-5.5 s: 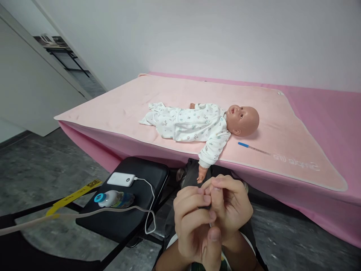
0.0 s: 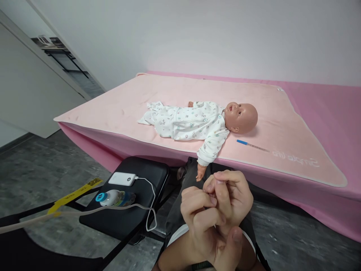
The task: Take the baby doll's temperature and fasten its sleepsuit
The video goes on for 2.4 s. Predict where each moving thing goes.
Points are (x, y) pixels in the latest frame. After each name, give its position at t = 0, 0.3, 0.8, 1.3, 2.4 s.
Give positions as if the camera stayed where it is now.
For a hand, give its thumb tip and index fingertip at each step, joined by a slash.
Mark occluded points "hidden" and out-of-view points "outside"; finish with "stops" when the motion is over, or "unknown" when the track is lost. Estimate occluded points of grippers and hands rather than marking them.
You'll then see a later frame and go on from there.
left hand: (227, 219)/(220, 222) (223, 222)/(222, 220) (221, 220)/(213, 218) unknown
right hand: (217, 179)/(216, 180) (216, 178)/(214, 181) (215, 180)/(212, 184) (208, 183)/(204, 189) (205, 181)/(204, 189)

